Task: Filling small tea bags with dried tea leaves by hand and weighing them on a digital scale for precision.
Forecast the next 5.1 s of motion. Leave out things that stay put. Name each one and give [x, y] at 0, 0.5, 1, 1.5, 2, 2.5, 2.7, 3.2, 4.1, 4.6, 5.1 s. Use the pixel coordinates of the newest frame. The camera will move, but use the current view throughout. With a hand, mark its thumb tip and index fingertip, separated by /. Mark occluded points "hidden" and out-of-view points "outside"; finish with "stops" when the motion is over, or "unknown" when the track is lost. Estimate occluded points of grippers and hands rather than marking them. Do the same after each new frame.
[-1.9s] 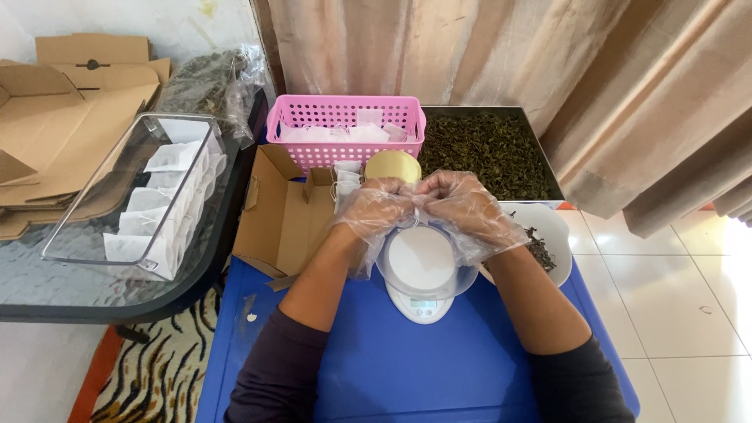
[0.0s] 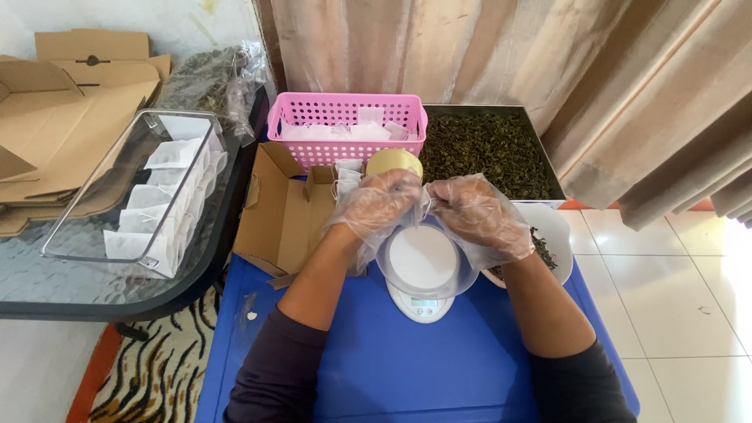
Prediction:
left hand: [400, 197]/[397, 171] [410, 194]/[418, 193] [414, 201]/[418, 204] [395, 198]/[411, 197] [411, 205]/[409, 206] [398, 203]/[404, 201] [413, 209]/[410, 210] [412, 213]/[410, 210] [412, 214]/[417, 208] [412, 207]/[415, 203] [419, 209]/[421, 205]
right hand: [427, 201]/[433, 214] [424, 210]/[420, 216] [422, 208]/[423, 218] [434, 219]/[427, 211] [512, 164]/[509, 160] [511, 147]/[490, 148] [493, 157]/[494, 159] [483, 164]/[480, 162] [442, 210]/[430, 199] [426, 217]/[422, 213] [434, 209]/[423, 210]

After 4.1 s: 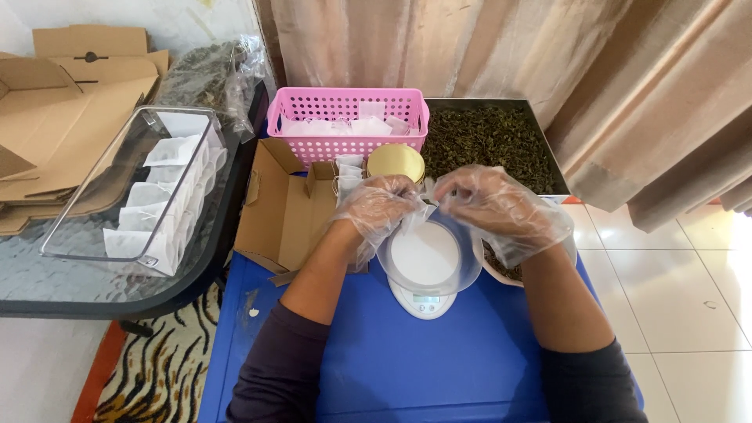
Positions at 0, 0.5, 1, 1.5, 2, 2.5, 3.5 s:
right hand: [446, 205]/[433, 194] [428, 212]/[425, 209] [437, 204]/[426, 206] [433, 202]/[426, 199] [430, 217]/[422, 210] [424, 212]/[417, 208] [501, 143]/[482, 150]

